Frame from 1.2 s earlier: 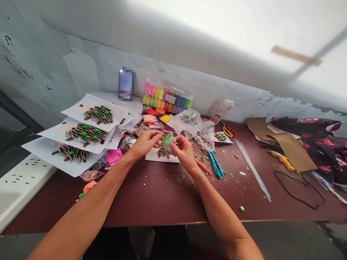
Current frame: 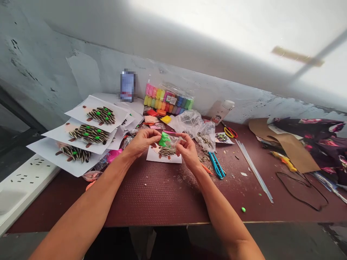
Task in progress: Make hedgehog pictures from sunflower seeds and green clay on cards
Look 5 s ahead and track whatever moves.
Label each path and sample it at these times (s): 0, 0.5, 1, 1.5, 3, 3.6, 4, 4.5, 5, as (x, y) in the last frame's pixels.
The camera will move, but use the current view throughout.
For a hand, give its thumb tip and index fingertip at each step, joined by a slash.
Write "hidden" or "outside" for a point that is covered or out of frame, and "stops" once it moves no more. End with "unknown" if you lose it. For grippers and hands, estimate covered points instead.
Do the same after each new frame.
small clear bag of green clay: (166, 141) (166, 142) (167, 140) (167, 141) (168, 142) (166, 144) (168, 143) (165, 146) (163, 147)
right hand: (176, 145)/(176, 138) (167, 150)/(171, 147) (174, 143)/(177, 144) (172, 144)/(173, 144) (173, 142)/(172, 141) (169, 145)/(171, 147) (170, 143)/(169, 142) (169, 143)/(168, 150) (166, 149)/(167, 148)

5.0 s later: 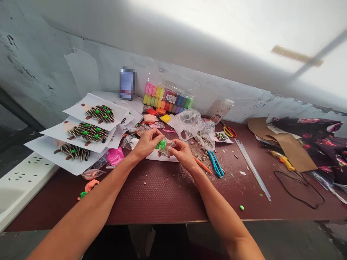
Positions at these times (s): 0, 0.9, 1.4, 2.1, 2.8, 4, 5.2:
left hand: (166, 136)/(162, 139) (167, 140)/(163, 141) (169, 137)/(163, 138) (169, 142)/(167, 142) (168, 143)/(165, 142) (170, 143)/(165, 139) (165, 141)/(165, 136)
right hand: (165, 147)/(167, 146) (168, 144)/(172, 144) (170, 144)/(168, 144) (171, 142)/(168, 142) (167, 146)/(165, 143) (168, 145)/(165, 145) (184, 137)/(181, 134)

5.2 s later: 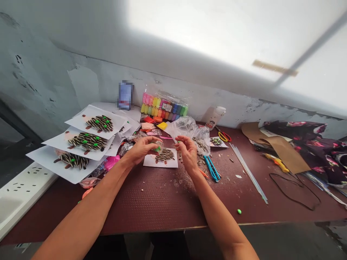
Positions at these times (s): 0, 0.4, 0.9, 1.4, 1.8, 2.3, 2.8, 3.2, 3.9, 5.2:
small clear bag of green clay: (157, 147) (150, 156) (150, 157) (150, 155) (150, 156) (150, 156) (149, 160) (149, 158) (148, 157) (145, 152)
left hand: (161, 147)/(161, 142) (164, 140)/(161, 149) (168, 147)/(165, 151) (165, 142)/(162, 149) (166, 147)/(165, 150) (166, 142)/(161, 150) (169, 145)/(162, 157) (168, 148)/(161, 153) (166, 147)/(160, 149) (161, 143)/(158, 141)
right hand: (179, 142)/(176, 140) (168, 147)/(168, 149) (162, 152)/(161, 147) (167, 147)/(164, 146) (164, 149)/(162, 144) (163, 150)/(162, 144) (165, 149)/(163, 149) (166, 150)/(163, 150) (175, 146)/(173, 145) (170, 147)/(170, 146)

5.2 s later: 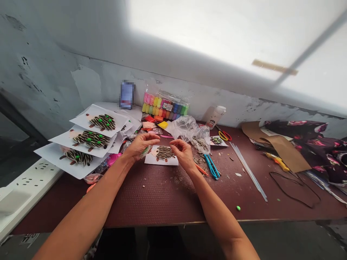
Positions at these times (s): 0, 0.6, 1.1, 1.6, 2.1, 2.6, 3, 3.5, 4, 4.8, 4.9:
right hand: (170, 145)/(170, 145) (170, 147)/(167, 147) (166, 147)/(165, 147) (166, 147)/(163, 147) (169, 150)/(162, 146) (170, 150)/(163, 146) (168, 151)/(161, 147) (170, 152)/(162, 149) stops

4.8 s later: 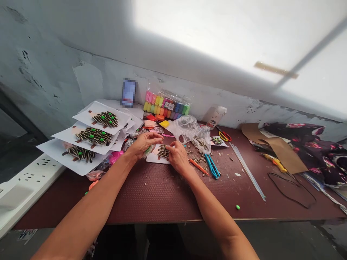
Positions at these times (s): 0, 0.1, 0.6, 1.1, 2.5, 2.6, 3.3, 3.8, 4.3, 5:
left hand: (166, 140)/(161, 139) (166, 140)/(161, 139) (165, 139)/(160, 139) (170, 145)/(164, 146) (169, 146)/(165, 144) (170, 146)/(166, 147) (167, 141)/(167, 142) (161, 137)/(161, 137) stops
right hand: (170, 151)/(164, 149) (170, 151)/(164, 149) (170, 151)/(165, 150) (170, 152)/(165, 149) (166, 145)/(166, 146) (165, 146)/(166, 146) (168, 145)/(168, 146) (172, 150)/(170, 151) (169, 152)/(166, 153) (166, 151)/(163, 152)

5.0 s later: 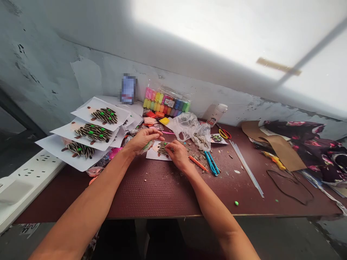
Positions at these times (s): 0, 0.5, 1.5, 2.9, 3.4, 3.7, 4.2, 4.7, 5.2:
small clear bag of green clay: (147, 147) (147, 146) (151, 153) (159, 146) (161, 144) (166, 144) stops
left hand: (162, 135)/(161, 135) (163, 135)/(161, 135) (167, 145)/(166, 142) (164, 137)/(163, 135) (166, 135)/(164, 139) (166, 141)/(165, 140) stops
right hand: (166, 148)/(163, 149) (166, 148)/(164, 149) (166, 148)/(167, 147) (168, 139)/(165, 148) (166, 145)/(167, 149) (172, 142)/(172, 143) (171, 140)/(172, 144) (171, 143)/(170, 143) (169, 144)/(166, 145)

